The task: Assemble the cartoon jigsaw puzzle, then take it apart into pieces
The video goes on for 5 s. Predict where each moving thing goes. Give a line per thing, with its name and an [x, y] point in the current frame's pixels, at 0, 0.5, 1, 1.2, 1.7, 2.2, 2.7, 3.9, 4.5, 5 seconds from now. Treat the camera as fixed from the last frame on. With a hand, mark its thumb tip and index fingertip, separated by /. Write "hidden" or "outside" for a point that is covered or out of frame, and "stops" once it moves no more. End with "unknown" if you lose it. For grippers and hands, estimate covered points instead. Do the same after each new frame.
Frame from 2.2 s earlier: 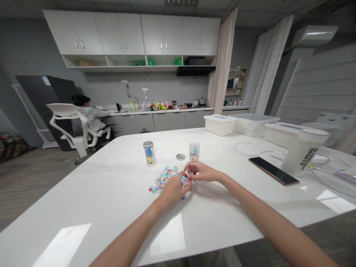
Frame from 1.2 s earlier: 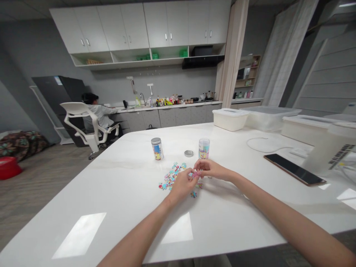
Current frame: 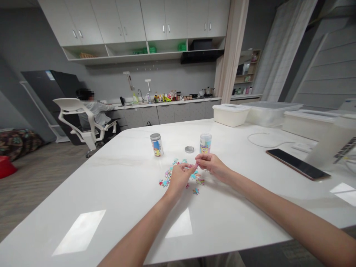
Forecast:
left hand: [200, 163]/[194, 171] [200, 163]/[194, 169] [199, 162]/[194, 169] [199, 162]/[195, 169] [198, 164]/[194, 169] [200, 162]/[197, 170] [200, 167]/[200, 173] [196, 162]/[198, 170] [196, 168]/[195, 166] [193, 175]/[196, 167]
right hand: [196, 162]/[196, 160] [196, 161]/[200, 156] [198, 161]/[201, 159] [198, 157]/[205, 154] [199, 163]/[200, 164] [197, 156]/[203, 152] [200, 154]/[200, 152] [199, 159]/[199, 156] [207, 158]/[203, 158] [211, 165]/[207, 167]

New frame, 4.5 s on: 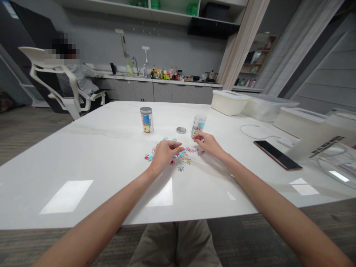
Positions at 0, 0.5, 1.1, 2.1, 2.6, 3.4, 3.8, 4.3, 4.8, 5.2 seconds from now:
left hand: [183, 148]/[183, 146] [180, 154]/[184, 147] [174, 151]/[181, 148] [171, 150]/[164, 144] [185, 157]/[179, 148] [186, 156]/[171, 146] [178, 157]/[179, 150] [166, 150]/[167, 140] [168, 155]/[173, 143] [167, 155]/[171, 148]
right hand: [196, 140]/[192, 140] [199, 147]/[194, 149] [196, 140]/[199, 150] [193, 141]/[202, 154] [193, 140]/[198, 154] [191, 140]/[197, 155] [183, 156]/[177, 143] [176, 166]/[172, 148] [170, 159]/[167, 141] [171, 158]/[167, 145]

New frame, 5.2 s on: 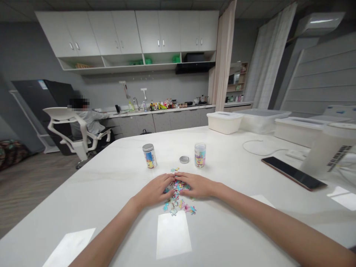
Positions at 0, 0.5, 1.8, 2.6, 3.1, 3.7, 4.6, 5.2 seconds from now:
open clear puzzle jar: [200, 155] [200, 155] [200, 155] [195, 159] [192, 161] [182, 169] [189, 160] [189, 161]
left hand: [175, 191]/[178, 182] [175, 186]/[176, 174] [169, 182]/[171, 179] [168, 188]/[168, 186] [169, 188]/[168, 186] [170, 169]/[167, 169] [165, 200]/[160, 193] [162, 191]/[157, 195]
right hand: [180, 195]/[173, 179] [182, 176]/[178, 176] [184, 172]/[180, 173] [191, 160]/[196, 153] [188, 164]/[193, 155] [182, 179]/[181, 165] [186, 166]/[191, 156] [186, 167]/[191, 156]

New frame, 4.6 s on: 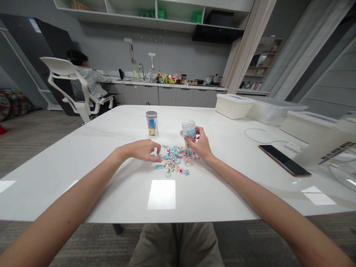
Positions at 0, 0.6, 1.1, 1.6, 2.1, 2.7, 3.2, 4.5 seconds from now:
open clear puzzle jar: [189, 133] [189, 133] [188, 133] [183, 135] [178, 140] [184, 133] [182, 136] [185, 134]
left hand: [161, 161]/[157, 156] [159, 154]/[154, 156] [162, 161]/[162, 157] [165, 157]/[160, 155] [169, 138]/[170, 136] [157, 170]/[158, 164] [158, 164]/[156, 162] [168, 167]/[169, 160]
right hand: [185, 137]/[192, 129] [185, 137]/[192, 129] [183, 138]/[190, 129] [181, 144]/[185, 131] [180, 148]/[178, 136] [182, 142]/[187, 131] [181, 144]/[184, 133] [182, 140]/[188, 131]

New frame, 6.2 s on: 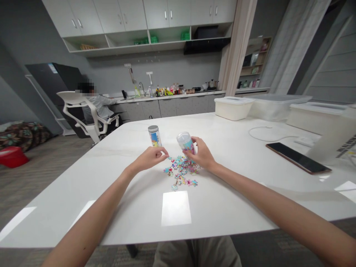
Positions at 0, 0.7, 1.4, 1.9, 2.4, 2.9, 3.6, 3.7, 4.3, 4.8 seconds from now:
open clear puzzle jar: [186, 143] [183, 147] [191, 140] [195, 140] [195, 141] [195, 141] [180, 153] [181, 153] [181, 153] [190, 139]
left hand: [169, 157]/[167, 159] [171, 157]/[166, 157] [171, 157]/[170, 156] [170, 176]/[171, 174] [169, 179]/[171, 176] [169, 179]/[168, 175] [172, 157]/[166, 159] [172, 157]/[167, 159] [172, 156]/[168, 158] [171, 172]/[171, 165]
right hand: [184, 151]/[188, 140] [183, 156]/[185, 143] [188, 145]/[193, 136] [192, 144]/[196, 138] [191, 145]/[197, 139] [191, 145]/[197, 139] [186, 158]/[180, 148] [186, 158]/[179, 148] [184, 158]/[180, 148] [188, 147]/[193, 137]

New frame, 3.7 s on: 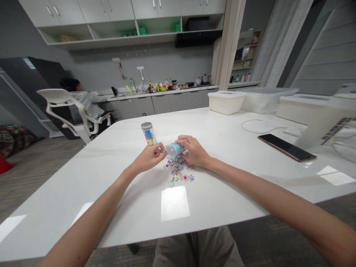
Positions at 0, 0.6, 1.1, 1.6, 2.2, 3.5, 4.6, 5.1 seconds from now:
open clear puzzle jar: [176, 149] [176, 149] [184, 134] [183, 137] [175, 149] [190, 134] stops
left hand: [167, 153]/[161, 155] [167, 152]/[163, 154] [166, 168]/[167, 161] [167, 170]/[165, 169] [168, 152]/[166, 153] [166, 161]/[167, 159] [167, 165]/[169, 163] [167, 165]/[169, 163]
right hand: [181, 153]/[174, 144] [179, 154]/[175, 144] [183, 142]/[188, 132] [181, 145]/[185, 135] [178, 155]/[173, 144] [188, 139]/[192, 133] [180, 159]/[177, 158] [180, 157]/[176, 157]

